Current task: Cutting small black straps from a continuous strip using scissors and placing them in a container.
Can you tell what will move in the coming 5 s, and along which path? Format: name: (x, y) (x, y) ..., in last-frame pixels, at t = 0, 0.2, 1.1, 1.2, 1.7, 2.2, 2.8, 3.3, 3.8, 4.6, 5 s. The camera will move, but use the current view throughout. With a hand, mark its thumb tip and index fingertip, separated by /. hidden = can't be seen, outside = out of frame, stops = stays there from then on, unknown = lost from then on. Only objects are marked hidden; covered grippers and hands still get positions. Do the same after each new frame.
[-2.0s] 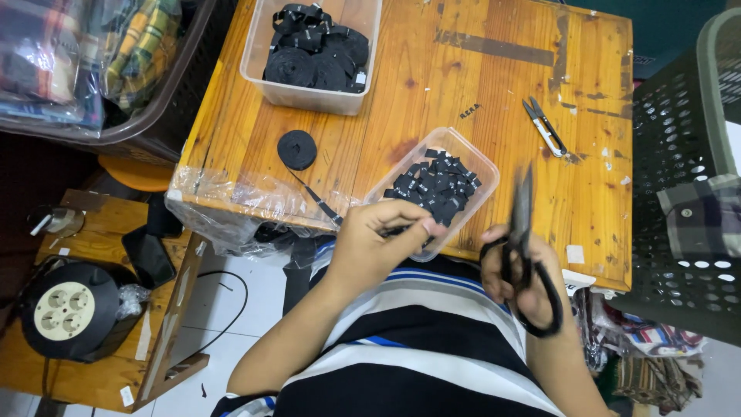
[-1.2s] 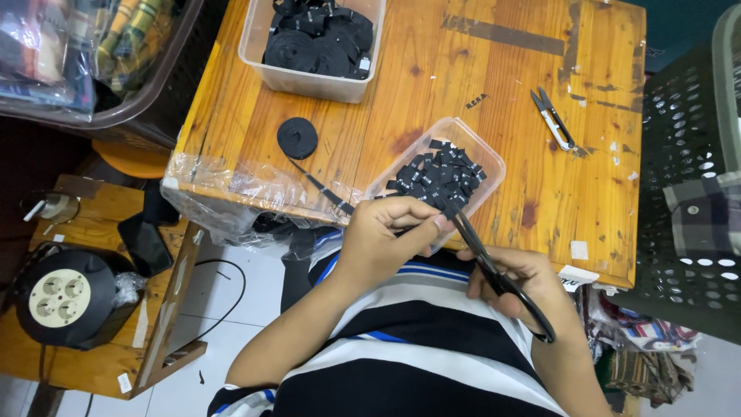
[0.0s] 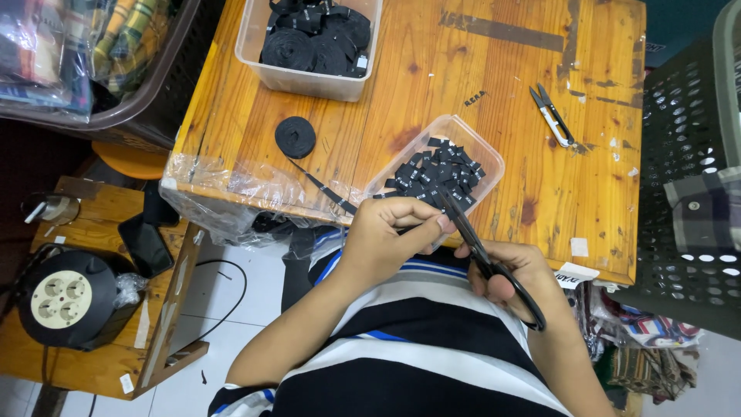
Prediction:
large black scissors: (480, 255) (480, 255) (478, 254) (477, 255) (478, 255) (519, 200) (535, 188) (541, 216) (493, 267) (483, 253) (484, 253)
left hand: (445, 223)/(452, 217) (445, 223)/(452, 217) (443, 223)/(451, 219) (443, 222)/(450, 219) (447, 222)/(455, 218) (444, 214)/(453, 213) (444, 229)/(449, 227) (445, 217)/(448, 215) (426, 202)/(434, 202) (449, 217)/(454, 211) (447, 216)/(453, 210)
right hand: (490, 284)/(455, 243) (490, 283)/(455, 242) (483, 281)/(456, 246) (481, 281)/(457, 246) (481, 283)/(458, 248) (496, 215)/(496, 189) (480, 210)/(511, 182) (553, 256)/(512, 205) (524, 307)/(465, 264) (515, 292)/(457, 245) (512, 289)/(456, 243)

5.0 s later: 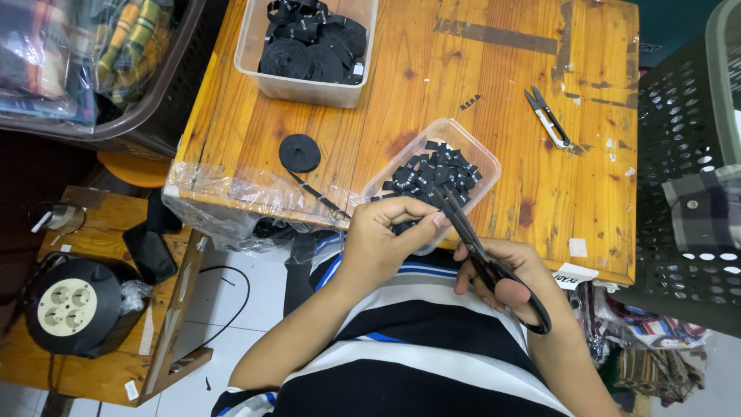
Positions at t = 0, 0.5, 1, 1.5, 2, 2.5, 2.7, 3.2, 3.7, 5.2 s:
large black scissors: (479, 255) (478, 254) (477, 254) (475, 255) (475, 254) (475, 254) (475, 253) (474, 253) (511, 235) (484, 264)
right hand: (507, 291)/(453, 246) (507, 287)/(451, 247) (502, 284)/(454, 249) (495, 284)/(455, 252) (485, 283)/(453, 255) (481, 280)/(453, 251) (479, 279)/(453, 251) (480, 279)/(456, 253) (536, 268)/(487, 230) (505, 294)/(461, 266)

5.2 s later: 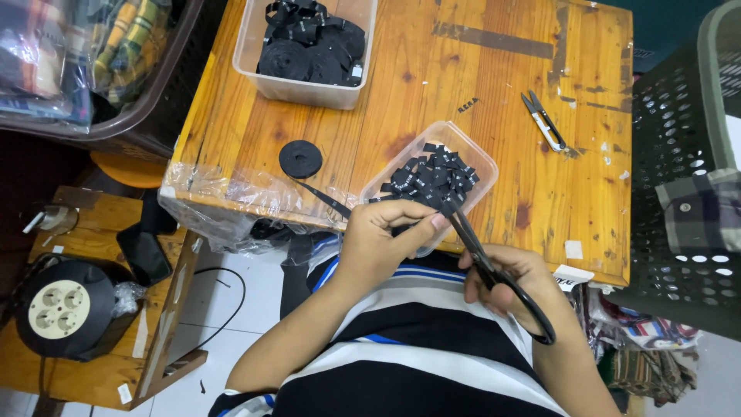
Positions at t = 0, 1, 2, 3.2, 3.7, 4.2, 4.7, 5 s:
large black scissors: (483, 265) (471, 256) (471, 255) (470, 256) (493, 241) (519, 198) (536, 189) (518, 238)
left hand: (442, 222)/(445, 223) (438, 222)/(441, 216) (436, 221)/(440, 217) (437, 221)/(440, 217) (434, 216)/(440, 215) (453, 233)/(458, 234) (441, 228)/(446, 225) (433, 209)/(434, 201)
right hand: (504, 295)/(459, 267) (480, 280)/(447, 255) (475, 274)/(449, 258) (473, 281)/(450, 260) (511, 256)/(471, 238) (458, 229)/(491, 200) (488, 206)/(512, 182) (503, 287)/(491, 229)

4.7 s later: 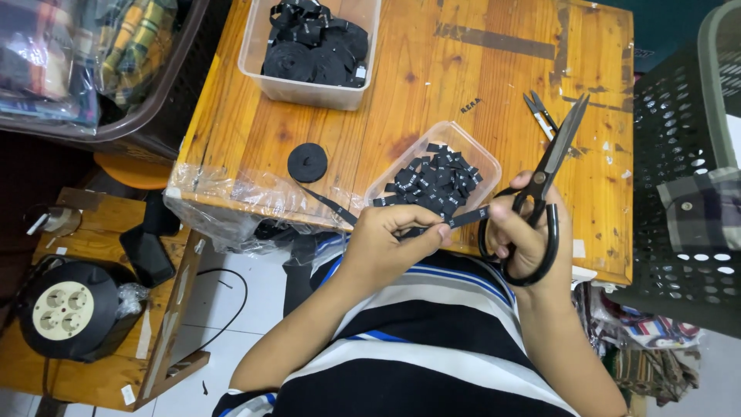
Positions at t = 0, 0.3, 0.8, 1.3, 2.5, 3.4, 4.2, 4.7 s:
large black scissors: (538, 189) (521, 237) (486, 262) (474, 253) (474, 253) (473, 252) (471, 251) (529, 209)
left hand: (445, 228)/(450, 224) (437, 210)/(438, 201) (441, 218)/(446, 214) (442, 218)/(446, 210) (446, 218)/(449, 213) (443, 218)/(449, 212) (442, 216)/(448, 210) (441, 219)/(447, 217)
right hand: (491, 206)/(514, 182) (506, 286)/(494, 229) (505, 292)/(463, 269) (486, 279)/(449, 261) (479, 274)/(452, 262) (477, 273)/(452, 263) (471, 273)/(451, 263) (498, 227)/(507, 203)

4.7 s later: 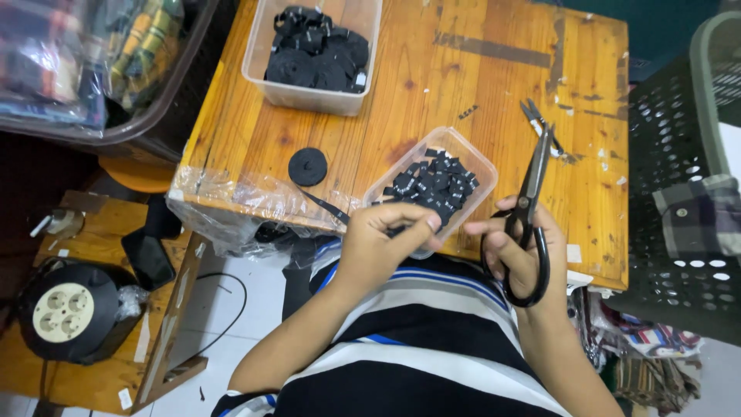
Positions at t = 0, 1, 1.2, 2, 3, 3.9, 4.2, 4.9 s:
large black scissors: (524, 212) (512, 211) (512, 208) (476, 266) (470, 273) (464, 268) stops
left hand: (438, 221)/(444, 219) (445, 240)/(447, 234) (440, 235)/(442, 227) (424, 225)/(427, 220) (418, 208)/(422, 207) (425, 211)/(428, 209) stops
right hand: (494, 230)/(503, 206) (464, 227)/(488, 202) (465, 223)/(491, 198) (466, 306)/(495, 239) (482, 311)/(452, 271) (472, 295)/(452, 257) stops

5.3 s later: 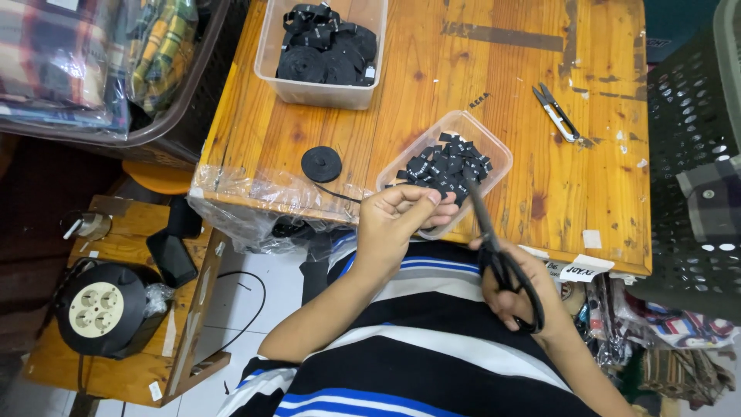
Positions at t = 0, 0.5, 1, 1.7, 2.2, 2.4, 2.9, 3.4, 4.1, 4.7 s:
large black scissors: (491, 243) (522, 197) (548, 188) (507, 263) (487, 258) (483, 256) (481, 256) (486, 256) stops
black strap strip with roll: (342, 196) (350, 207) (354, 209) (332, 194) (342, 195) stops
left hand: (439, 194)/(444, 192) (467, 233)/(467, 226) (462, 239)/(464, 239) (430, 204)/(430, 206) (438, 210)/(438, 210) (437, 212)/(437, 212) (437, 213)/(437, 215) (439, 213)/(440, 213) (442, 215)/(441, 216) (444, 220)/(441, 223)
right hand: (489, 302)/(474, 239) (467, 238)/(498, 192) (498, 226)/(519, 181) (538, 297)/(482, 263) (514, 292)/(466, 265) (510, 290)/(464, 267) (507, 291)/(462, 268) (518, 288)/(464, 270) (522, 291)/(466, 276) (526, 297)/(466, 279)

